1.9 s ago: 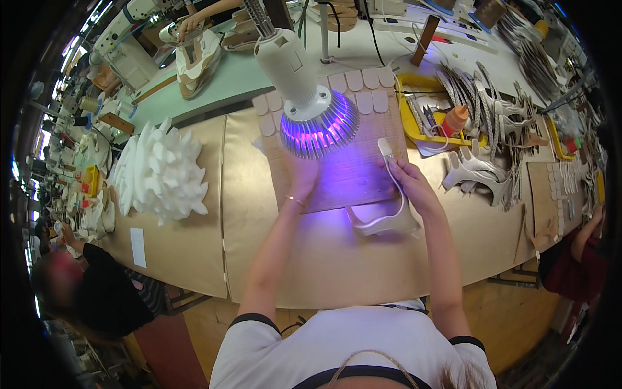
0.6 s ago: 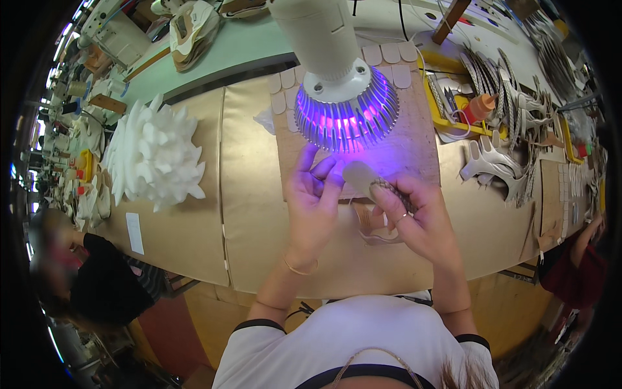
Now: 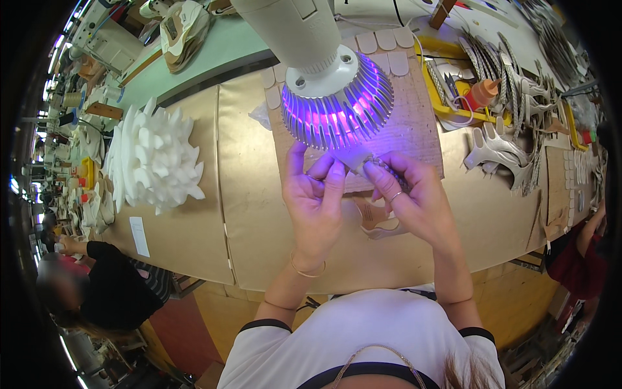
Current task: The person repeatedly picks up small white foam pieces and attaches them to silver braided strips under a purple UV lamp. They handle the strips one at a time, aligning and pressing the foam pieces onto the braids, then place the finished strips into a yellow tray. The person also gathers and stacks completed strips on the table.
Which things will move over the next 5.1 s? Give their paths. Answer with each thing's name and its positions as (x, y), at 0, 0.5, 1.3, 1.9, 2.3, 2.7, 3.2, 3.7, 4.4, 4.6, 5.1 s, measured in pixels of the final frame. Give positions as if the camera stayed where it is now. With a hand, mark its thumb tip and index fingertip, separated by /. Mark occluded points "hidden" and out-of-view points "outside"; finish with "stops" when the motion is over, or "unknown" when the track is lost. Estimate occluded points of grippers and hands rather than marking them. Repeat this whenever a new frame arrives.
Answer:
silver shoe upper with braided strip: (383, 197) (383, 197) (382, 197) (387, 198) (388, 197) (381, 193) (428, 214) hidden hidden hidden hidden
silver shoe upper with braided strip: (542, 224) (542, 224) (542, 224) (542, 224) (542, 224) (542, 224) (542, 224) (542, 224) (558, 252) (538, 294) (423, 246)
small white foam piece: (341, 161) (343, 160) (352, 151) (354, 142) (356, 143) (351, 140) hidden hidden hidden hidden hidden
left hand: (341, 166)/(311, 128) (341, 166)/(311, 132) (356, 154)/(332, 134) (349, 146)/(334, 127) (360, 149)/(344, 126) (347, 150)/(341, 131) (335, 165)/(339, 148) (364, 202)/(364, 193) (362, 185)/(362, 174) (339, 139)/(335, 127) (297, 122)/(297, 110)
right hand: (371, 172)/(365, 172) (374, 169)/(371, 178) (374, 171)/(375, 172) (380, 169)/(374, 168) (380, 168)/(378, 171) (373, 169)/(376, 174) (432, 233)/(433, 223) (540, 191)/(549, 195) (565, 254)/(563, 250) (559, 281)/(558, 272) (422, 199)/(414, 201)

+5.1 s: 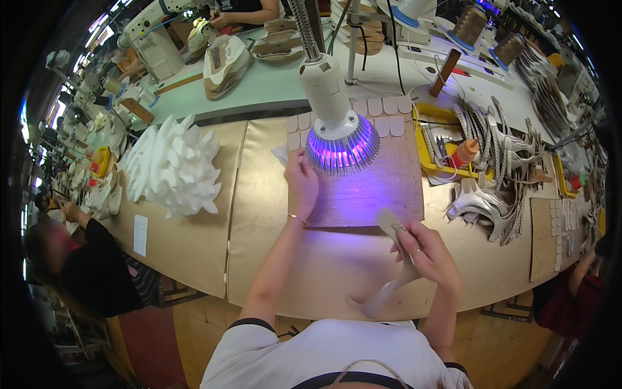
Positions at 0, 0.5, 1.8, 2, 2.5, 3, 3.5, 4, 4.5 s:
silver shoe upper with braided strip: (400, 269) (392, 251) (368, 236) (367, 237) (369, 239) (370, 240) (367, 243) (368, 243) (361, 254)
small white foam piece: hidden (374, 232) (338, 199) (337, 199) (339, 197) (340, 197) (344, 194) (345, 194) (343, 203)
left hand: (309, 165)/(311, 156) (355, 227)/(362, 214) (331, 195)/(315, 180) (330, 195)/(313, 180) (331, 197)/(316, 181) (331, 198)/(317, 183) (339, 192)/(334, 180) (341, 190)/(343, 187) (336, 195)/(336, 194)
right hand: (403, 234)/(397, 237) (383, 234)/(387, 219) (357, 210)/(355, 221) (355, 210)/(353, 219) (357, 211)/(356, 223) (357, 214)/(359, 226) (355, 214)/(362, 225) (356, 215)/(361, 225) (347, 224)/(352, 227)

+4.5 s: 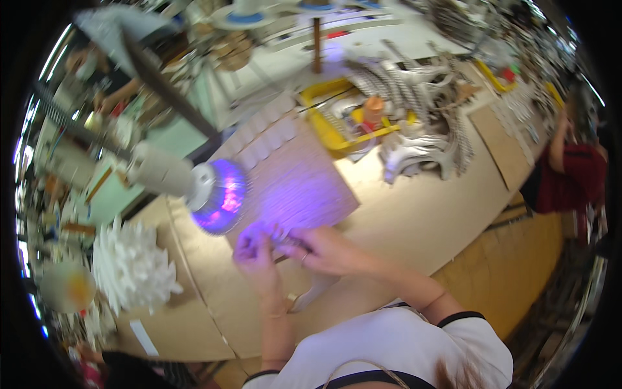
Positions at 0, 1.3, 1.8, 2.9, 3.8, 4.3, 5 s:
silver shoe upper with braided strip: (313, 270) (463, 136) hidden hidden hidden hidden hidden
silver shoe upper with tan backing: (465, 92) (465, 92) hidden (463, 132) (481, 103) (489, 198) (417, 84)
small stack of silver shoe uppers: (426, 156) (438, 156) (424, 157) (423, 246) (422, 243) stops
left hand: (261, 228)/(262, 227) (432, 169)/(431, 140) (421, 174)/(424, 151) (409, 253)/(420, 242) (416, 260)/(421, 240) stops
right hand: (284, 250)/(293, 247) (459, 133)/(458, 136) (451, 141)/(448, 143) (437, 134)/(433, 126) (488, 104)/(485, 96) (492, 214)/(486, 200) (430, 85)/(420, 69)

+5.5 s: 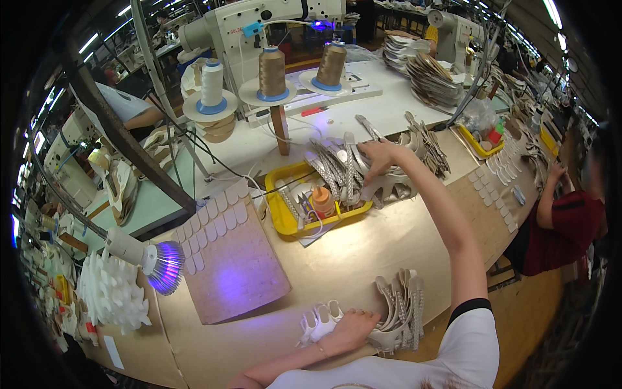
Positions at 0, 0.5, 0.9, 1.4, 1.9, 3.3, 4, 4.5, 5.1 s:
small stack of silver shoe uppers: (381, 321) (382, 319) (384, 322) (384, 318) (387, 319) (392, 343) (368, 360) (366, 364) (308, 343)
large stack of silver shoe uppers: (362, 167) (359, 168) (364, 173) (366, 173) (389, 161) (357, 310) (337, 315) (329, 314) (242, 326)
left hand: (365, 337)/(373, 321) (368, 336)/(374, 321) (367, 335)/(374, 321) (367, 333)/(374, 318) (370, 331)/(375, 317) (383, 348)/(383, 341) (363, 350)/(363, 335) (346, 350)/(344, 333) (238, 370)/(261, 345)
right hand: (368, 185)/(361, 147) (360, 184)/(364, 173) (368, 185)/(363, 174) (366, 194)/(362, 188) (396, 182)/(383, 169) (351, 323)/(346, 302) (339, 316)/(335, 312) (327, 337)/(322, 322) (247, 376)/(261, 335)

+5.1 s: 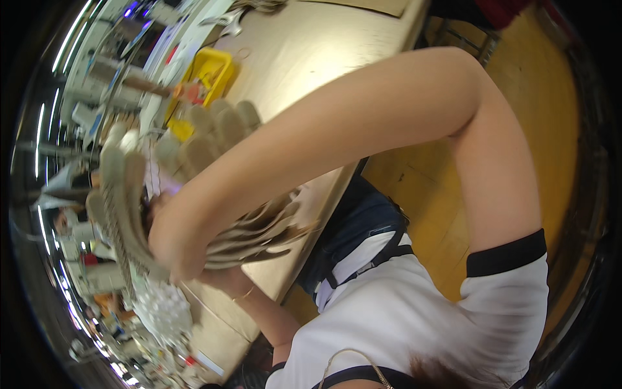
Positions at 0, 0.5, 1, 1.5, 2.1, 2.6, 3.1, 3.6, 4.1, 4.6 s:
small stack of silver shoe uppers: (228, 204) (202, 230) (192, 237) (198, 242) (221, 246) (249, 204) (268, 185) (276, 183) (281, 197) (296, 166)
large stack of silver shoe uppers: (146, 219) (129, 259) (115, 262) (117, 248) (155, 244) (185, 171) (202, 152) (216, 147) (248, 133) (250, 107)
left hand: (178, 269)/(178, 230) (160, 282)/(152, 264) (159, 288)/(147, 275) (161, 286)/(147, 263) (195, 287)/(184, 247) (226, 226)/(219, 186) (230, 210)/(235, 178) (233, 202)/(241, 171) (261, 200)/(263, 163) (269, 156)/(273, 128)
right hand: (166, 265)/(169, 220) (124, 223)/(132, 165) (183, 229)/(153, 155) (216, 119)/(196, 98) (254, 58)/(258, 52) (249, 51)/(252, 52) (231, 148)/(230, 141) (231, 159)/(229, 147) (281, 38)/(264, 55) (259, 106)/(251, 115)

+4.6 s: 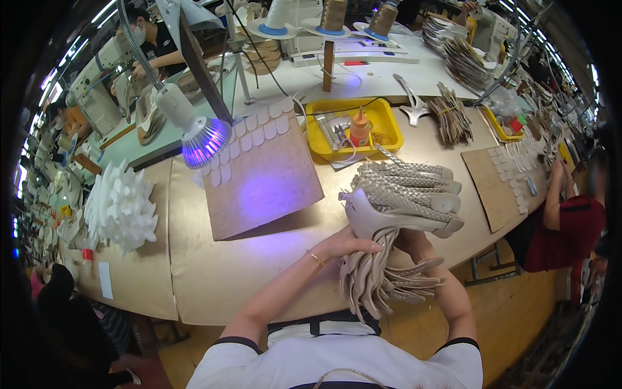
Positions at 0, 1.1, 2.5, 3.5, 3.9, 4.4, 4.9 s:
small stack of silver shoe uppers: (379, 267) (366, 269) (328, 268) (302, 265) (320, 266) (317, 263) (337, 269)
large stack of silver shoe uppers: (394, 202) (383, 205) (346, 205) (298, 187) (309, 193) (317, 188) (329, 186)
thin rubber band: hidden (470, 209) hidden (406, 175) (387, 178) (396, 187) (381, 225)
left hand: (377, 249)/(384, 225) (363, 250)/(370, 230) (363, 242)/(369, 222) (268, 248)/(296, 214) (293, 243)/(314, 222) (299, 252)/(319, 231) (302, 242)/(335, 233)
right hand: (397, 208)/(382, 202) (462, 227)/(455, 167) (370, 139)/(370, 132) (380, 170)/(366, 163) (362, 187)/(380, 161) (383, 184)/(372, 167) (396, 206)/(357, 196)

